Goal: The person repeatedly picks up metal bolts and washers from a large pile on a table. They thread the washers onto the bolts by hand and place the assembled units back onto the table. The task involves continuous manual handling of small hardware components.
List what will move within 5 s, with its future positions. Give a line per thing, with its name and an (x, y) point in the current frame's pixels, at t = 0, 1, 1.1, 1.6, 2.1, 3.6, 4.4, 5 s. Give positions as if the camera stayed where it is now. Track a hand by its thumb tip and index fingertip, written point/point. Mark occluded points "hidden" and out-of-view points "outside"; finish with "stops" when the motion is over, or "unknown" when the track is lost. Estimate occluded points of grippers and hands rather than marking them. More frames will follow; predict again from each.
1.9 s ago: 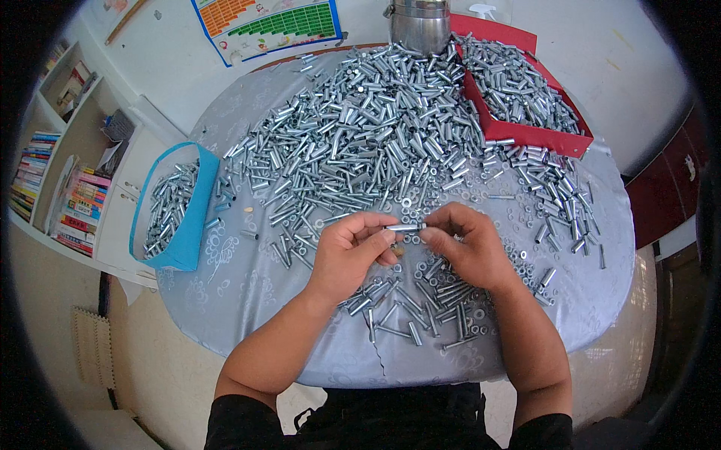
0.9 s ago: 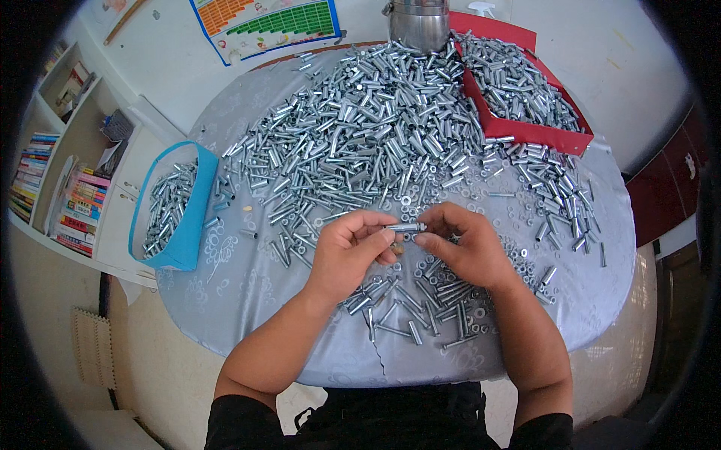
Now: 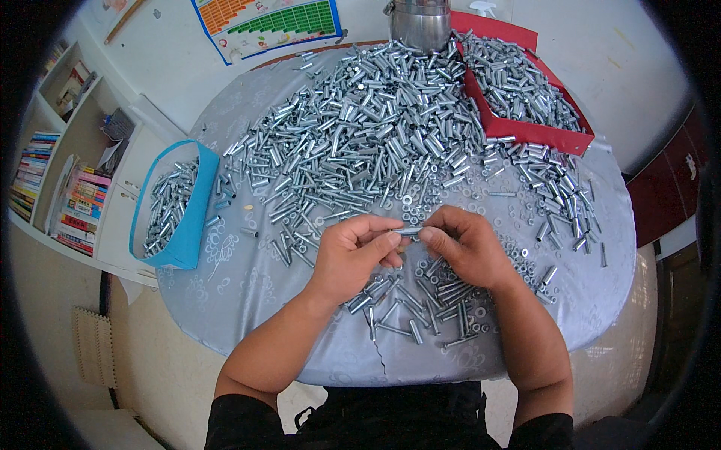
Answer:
left hand: (393, 237)/(401, 225) (392, 237)/(399, 224) (392, 237)/(399, 225) (395, 240)/(401, 228) (397, 243)/(401, 227) (385, 245)/(385, 238) (401, 270)/(396, 264) (393, 272)/(404, 258)
right hand: (423, 235)/(428, 237) (426, 228)/(430, 235) (427, 226)/(430, 233) (428, 231)/(432, 236) (426, 228)/(426, 229) (472, 189)/(461, 192) (468, 192)/(460, 198) (466, 257)/(461, 244)

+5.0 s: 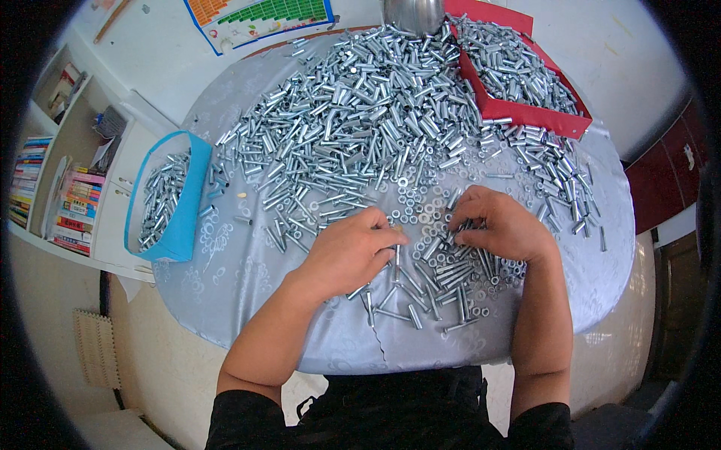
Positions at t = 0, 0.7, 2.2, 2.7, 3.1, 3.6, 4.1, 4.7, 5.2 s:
silver sleeve anchor bolt: hidden (382, 217) (394, 202) (396, 205) (400, 207) (405, 211) (393, 199) stops
small metal washer: hidden hidden hidden hidden (417, 207) (421, 209) (406, 196) stops
left hand: (390, 256)/(401, 242) (380, 226)/(379, 213) (380, 208)/(385, 198) (382, 212)/(387, 201) (384, 211)/(388, 201) (391, 219)/(398, 207) (379, 207)/(387, 196) (376, 205)/(383, 194) unknown
right hand: (464, 239)/(458, 226) (444, 222)/(440, 211) (436, 211)/(439, 207) (436, 211)/(439, 203) (424, 212)/(426, 205) (422, 218)/(419, 203) (449, 183)/(445, 184) (473, 204)/(469, 196) (464, 217)/(461, 211)

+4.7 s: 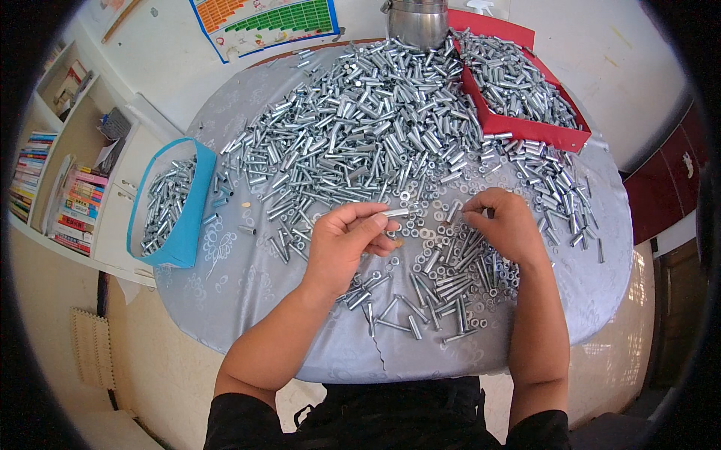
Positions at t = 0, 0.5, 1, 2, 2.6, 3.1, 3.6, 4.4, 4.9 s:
small metal lock washer: hidden hidden (453, 218) (423, 220) (417, 215) (420, 221) (419, 220) (420, 221) hidden
small metal nut: hidden hidden hidden hidden hidden hidden hidden (459, 215) (429, 222)
right hand: (474, 218)/(470, 210) (465, 230)/(462, 225) (460, 213)/(459, 211) (429, 227)/(427, 217) (457, 200)/(456, 198) (478, 193)/(479, 193) (477, 211)/(477, 205) (467, 223)/(466, 214) (434, 227)/(434, 213)

